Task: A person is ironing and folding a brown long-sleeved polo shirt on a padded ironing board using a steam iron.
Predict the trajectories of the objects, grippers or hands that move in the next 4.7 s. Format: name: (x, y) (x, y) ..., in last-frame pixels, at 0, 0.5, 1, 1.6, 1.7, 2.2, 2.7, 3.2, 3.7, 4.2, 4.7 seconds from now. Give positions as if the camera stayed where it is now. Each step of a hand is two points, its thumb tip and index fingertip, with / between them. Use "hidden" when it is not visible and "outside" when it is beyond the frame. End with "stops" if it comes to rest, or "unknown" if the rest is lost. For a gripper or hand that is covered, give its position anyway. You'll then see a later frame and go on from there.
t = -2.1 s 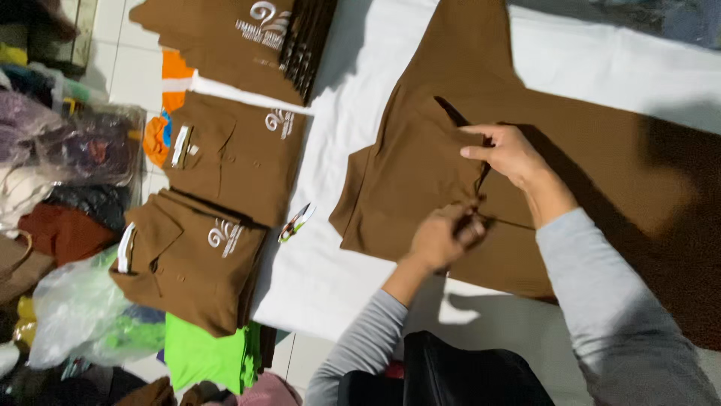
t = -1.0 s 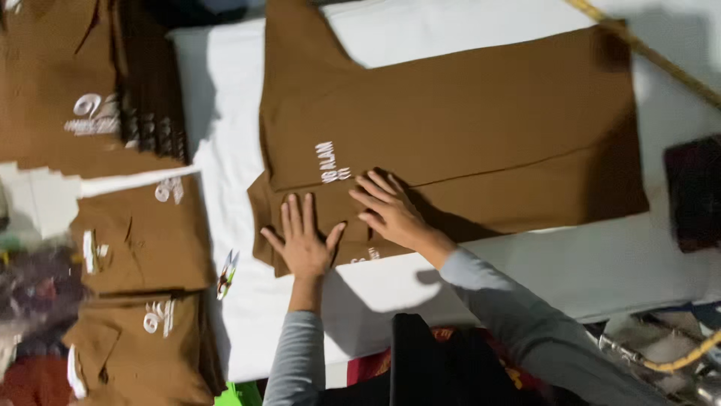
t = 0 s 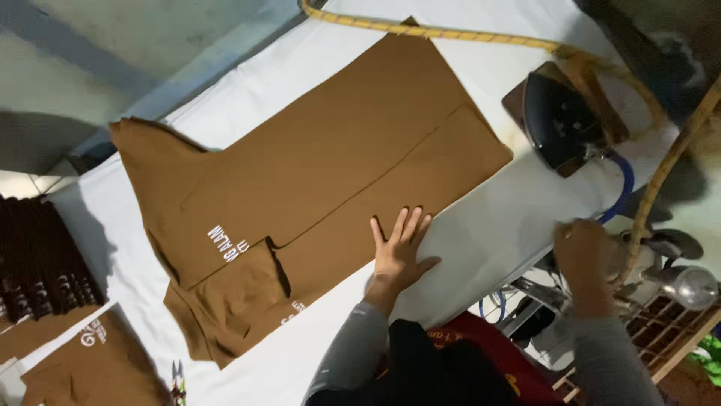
brown polo shirt: (332, 192) (311, 190) (306, 199) (301, 197) (301, 202) (320, 227) (291, 242) (302, 235) (329, 217) stops
left hand: (440, 264)/(429, 221) (405, 255)/(401, 228) (165, 275)/(169, 273) (178, 277)/(172, 263) (177, 278)/(176, 270) (174, 276)/(169, 274) (180, 278)/(176, 272) (168, 284)/(167, 276) (200, 265)/(172, 251) (291, 265)/(271, 246) (291, 279)/(285, 244)
right hand: (558, 227)/(564, 242) (440, 153)/(445, 121) (398, 113)/(386, 106) (360, 82)/(335, 80) (379, 97)/(354, 95) (383, 152)/(361, 145) (240, 258)/(232, 242) (216, 283)/(198, 255) (222, 274)/(209, 245) (444, 173)/(442, 168) (479, 121)/(485, 128)

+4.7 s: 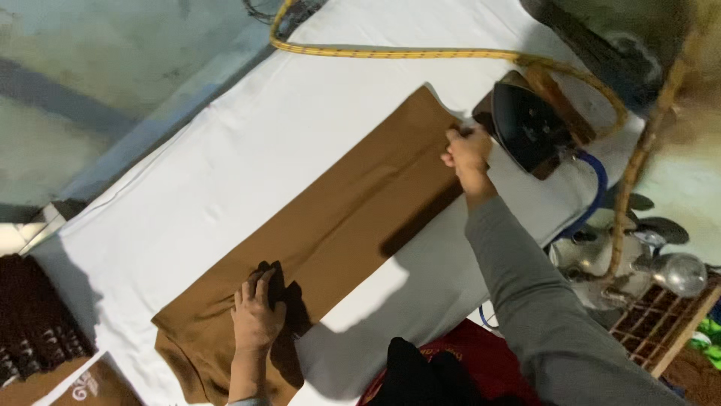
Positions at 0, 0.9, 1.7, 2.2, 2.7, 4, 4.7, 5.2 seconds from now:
brown polo shirt: (315, 248) (320, 244) (296, 271) (301, 273) (308, 268) (279, 284) (298, 266) (303, 260)
left hand: (281, 311)/(272, 275) (239, 317)/(212, 307) (252, 332)/(220, 322) (252, 335)/(222, 324) (251, 338)/(220, 328) (177, 382)/(163, 363) (199, 339)/(193, 343) (209, 330)/(204, 332)
right hand: (450, 134)/(456, 140) (385, 167)/(382, 153) (301, 380)/(290, 377) (317, 366)/(296, 356) (339, 354)/(316, 349) (242, 312)/(242, 307) (247, 352)/(223, 328) (255, 350)/(234, 321)

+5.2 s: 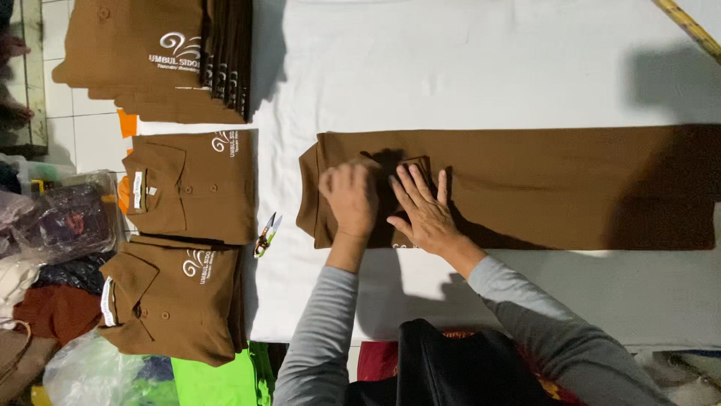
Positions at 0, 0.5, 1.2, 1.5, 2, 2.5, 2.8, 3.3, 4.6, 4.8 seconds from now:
brown polo shirt: (507, 189) (520, 193) (494, 192) (500, 190) (492, 188) (462, 192) (452, 185) (469, 188) (462, 193) (455, 188)
left hand: (370, 177)/(364, 176) (409, 205)/(381, 159) (626, 234)/(618, 178) (641, 238)/(641, 191) (638, 212)/(626, 181) (512, 181)/(502, 164) (502, 174)/(479, 162) (546, 201)/(529, 160) (539, 239)/(519, 194) (543, 264)/(530, 209)
right hand: (389, 225)/(390, 188) (441, 204)/(446, 171) (682, 188)/(714, 185) (690, 191)/(693, 184) (653, 192)/(673, 170) (550, 206)/(556, 174) (539, 192)/(551, 158) (580, 150)/(595, 125) (578, 251)/(595, 245) (571, 251)/(589, 250)

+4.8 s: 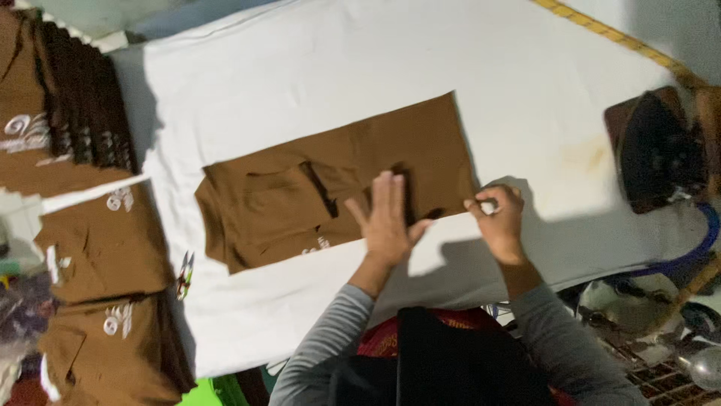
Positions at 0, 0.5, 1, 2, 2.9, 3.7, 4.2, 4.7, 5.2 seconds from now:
brown polo shirt: (338, 183) (322, 189) (265, 206) (263, 203) (284, 205) (433, 174) (427, 173) (423, 175) (425, 180)
left hand: (430, 230)/(402, 183) (395, 201)/(397, 184) (224, 264)/(241, 243) (239, 264)/(242, 271) (187, 254)/(126, 187) (357, 123)/(364, 123) (374, 127)/(359, 140) (330, 193)/(325, 196) (384, 248)/(371, 246)
right hand: (465, 209)/(479, 204) (459, 143)/(447, 109) (261, 170)/(261, 154) (228, 175)/(224, 155) (357, 218)/(346, 178) (392, 233)/(388, 227) (443, 166)/(451, 136) (439, 167)/(447, 137) (443, 171)/(450, 143)

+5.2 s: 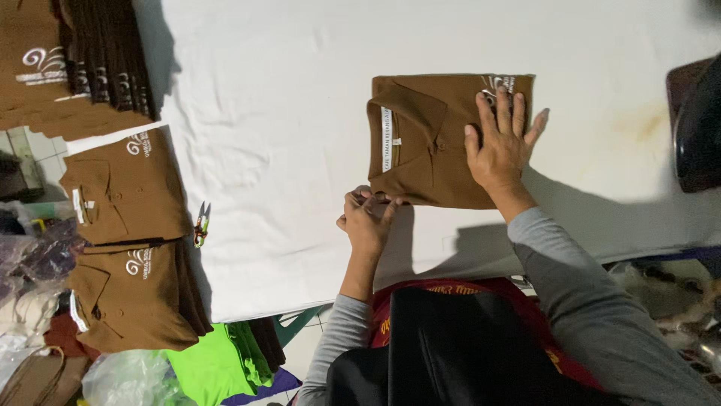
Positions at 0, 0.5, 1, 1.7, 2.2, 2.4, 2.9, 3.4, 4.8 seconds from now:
brown polo shirt: (448, 141) (451, 138) (461, 130) (454, 139) (448, 138) (446, 138) (449, 157) (446, 137) (455, 145)
steam iron with wooden handle: (702, 130) (702, 130) (702, 130) (711, 121) (674, 109) (554, 119) (412, 105) (440, 169) (616, 116)
left hand: (398, 210)/(385, 207) (382, 204)/(379, 187) (435, 176)/(433, 160) (387, 218)/(383, 205) (382, 208)/(367, 205) (383, 195)/(371, 194) (377, 182)/(371, 190) (372, 182)/(373, 191) (356, 197)/(344, 173)
right hand: (469, 132)/(481, 100) (504, 160)/(518, 138) (544, 210)/(537, 208) outside (702, 114)/(707, 122) (583, 125)/(593, 113) (416, 97)/(422, 96) (440, 188)/(442, 167) (639, 118)/(646, 117)

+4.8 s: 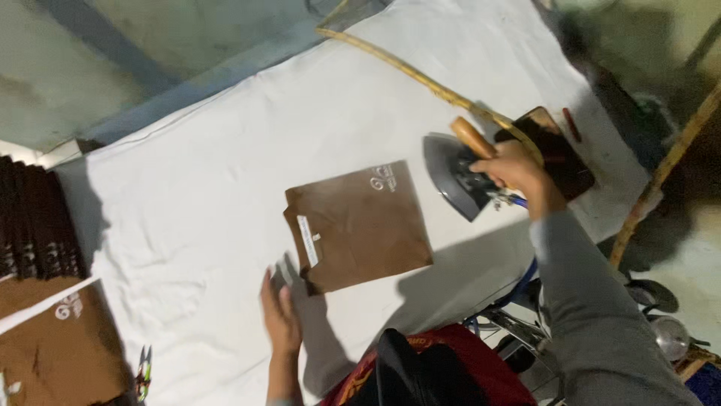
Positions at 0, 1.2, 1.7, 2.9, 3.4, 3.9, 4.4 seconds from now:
brown polo shirt: (358, 226) (357, 219) (356, 221) outside outside outside hidden
steam iron with wooden handle: (464, 173) (552, 152) (541, 156) stops
left hand: (286, 295)/(271, 276) (329, 285)/(310, 286) (334, 283)/(318, 284) outside outside outside (328, 377)/(332, 340)
right hand: (474, 172)/(480, 170) (601, 105)/(606, 118) (314, 189)/(302, 177) outside outside (405, 301)/(406, 288) (415, 343)/(419, 322)

